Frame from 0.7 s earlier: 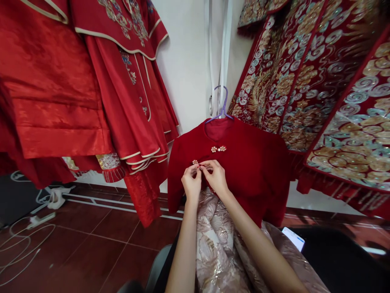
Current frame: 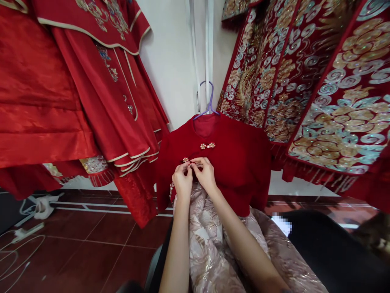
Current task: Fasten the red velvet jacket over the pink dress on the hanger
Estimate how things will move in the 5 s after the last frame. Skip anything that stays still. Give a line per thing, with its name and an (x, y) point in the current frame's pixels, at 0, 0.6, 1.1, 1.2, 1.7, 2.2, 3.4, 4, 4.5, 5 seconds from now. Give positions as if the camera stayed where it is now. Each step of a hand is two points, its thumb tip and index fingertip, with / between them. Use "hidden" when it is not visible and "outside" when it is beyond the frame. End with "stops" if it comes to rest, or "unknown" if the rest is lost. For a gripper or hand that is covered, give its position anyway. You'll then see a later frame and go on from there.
left hand: (190, 166)/(190, 162) (188, 168)/(187, 162) (181, 172)/(184, 169) (181, 172)/(184, 169) (187, 179)/(186, 176) (190, 182)/(188, 177) (191, 181)/(190, 178) (189, 180)/(189, 176) (178, 178)/(179, 176) (190, 181)/(190, 177)
right hand: (195, 164)/(192, 162) (193, 165)/(190, 163) (206, 168)/(204, 167) (208, 170)/(206, 169) (204, 190)/(204, 186) (190, 174)/(191, 171) (195, 177)/(194, 176) (196, 178)/(195, 175) (199, 181)/(197, 182) (199, 181)/(197, 182)

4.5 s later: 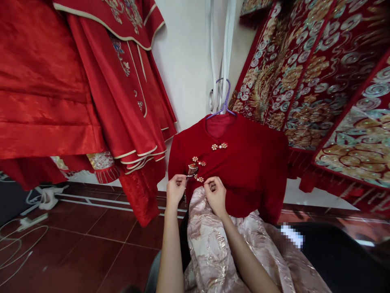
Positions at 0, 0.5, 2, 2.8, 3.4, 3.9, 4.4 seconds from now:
left hand: (185, 179)/(186, 178) (198, 183)/(198, 179) (202, 184)/(198, 177) (200, 161)/(202, 158) (206, 161)/(210, 163) (218, 147)/(220, 146) (224, 149)/(225, 151)
right hand: (208, 184)/(206, 185) (207, 185)/(206, 185) (208, 184)/(206, 182) (216, 180)/(215, 187) (217, 181)/(214, 186) (215, 183)/(214, 186) (214, 183)/(214, 187)

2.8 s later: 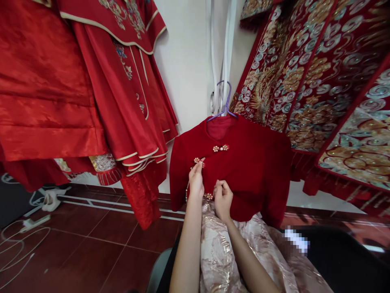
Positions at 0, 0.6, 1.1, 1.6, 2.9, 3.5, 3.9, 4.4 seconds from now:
red velvet jacket: (234, 164) (235, 165) (238, 166) (238, 165) (240, 143) (235, 144) (229, 158) (186, 195)
pink brocade dress: (219, 248) (219, 248) (219, 248) (219, 248) (219, 248) (219, 248) (219, 248) (229, 217)
left hand: (201, 163)/(203, 160) (207, 163)/(211, 165) (220, 149)/(221, 148) (225, 151)/(226, 153) (171, 143)/(173, 133) (183, 148)/(182, 150) unknown
right hand: (218, 183)/(216, 190) (218, 183)/(216, 188) (216, 185)/(215, 188) (215, 185)/(215, 189) (287, 139)/(276, 126) (290, 132)/(282, 126) (286, 153)/(277, 149) (256, 139)/(262, 127)

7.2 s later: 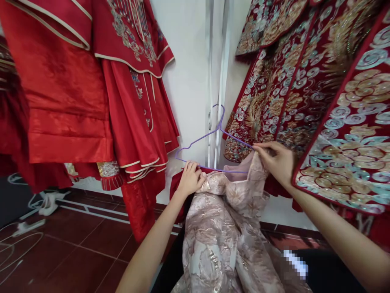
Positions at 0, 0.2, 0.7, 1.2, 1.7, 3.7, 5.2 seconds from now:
red velvet jacket: (178, 189) (178, 189) (178, 189) (178, 189) (178, 189) (181, 185) (231, 161)
pink brocade dress: (221, 232) (220, 230) (220, 231) (218, 228) (219, 228) (215, 241) (215, 241)
left hand: (202, 175)/(202, 176) (202, 175)/(202, 176) (193, 171)/(195, 172) (172, 159)/(173, 161) (175, 151)/(177, 153) (178, 165)/(179, 168) (205, 166)/(206, 166)
right hand: (256, 148)/(255, 147) (250, 145)/(246, 147) (249, 145)/(250, 154) (250, 143)/(252, 151) (251, 142)/(253, 150) unknown

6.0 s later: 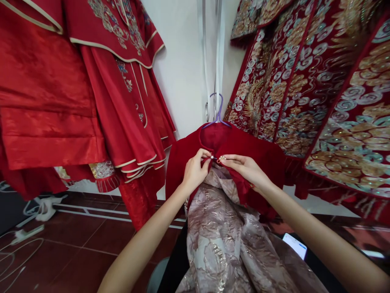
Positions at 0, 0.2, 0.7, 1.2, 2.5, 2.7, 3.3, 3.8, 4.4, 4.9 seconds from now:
red velvet jacket: (235, 151) (234, 150) (229, 170) (229, 172) (233, 164) (232, 164) (230, 165) stops
left hand: (210, 160)/(212, 157) (212, 160)/(216, 156) (216, 160)/(215, 158) (217, 160)/(216, 159) (206, 165)/(216, 168) (207, 166)/(218, 168) (203, 169)/(211, 172) (203, 173)/(198, 169) (198, 174)/(192, 170) (195, 172)/(193, 169)
right hand: (223, 161)/(221, 157) (223, 161)/(223, 158) (223, 157)/(222, 154) (220, 157)/(222, 153) (221, 185)/(222, 182) (232, 181)/(233, 185) (220, 183)/(226, 178) (202, 185)/(207, 182) (199, 171)/(198, 167) (199, 170)/(197, 168)

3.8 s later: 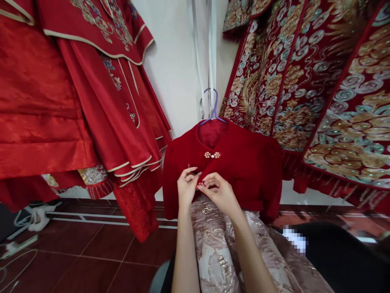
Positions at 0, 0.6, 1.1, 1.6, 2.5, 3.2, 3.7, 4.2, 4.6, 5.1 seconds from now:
left hand: (201, 173)/(195, 169) (195, 174)/(189, 170) (192, 172)/(190, 169) (193, 174)/(191, 171) (194, 189)/(195, 181) (201, 199)/(194, 192) (201, 198)/(199, 193) (196, 194)/(193, 188) stops
right hand: (200, 186)/(204, 183) (196, 171)/(195, 167) (196, 170)/(194, 167) (197, 169)/(193, 167) (223, 195)/(219, 192) (217, 198)/(218, 195) (197, 193)/(198, 191) (200, 187)/(201, 187) stops

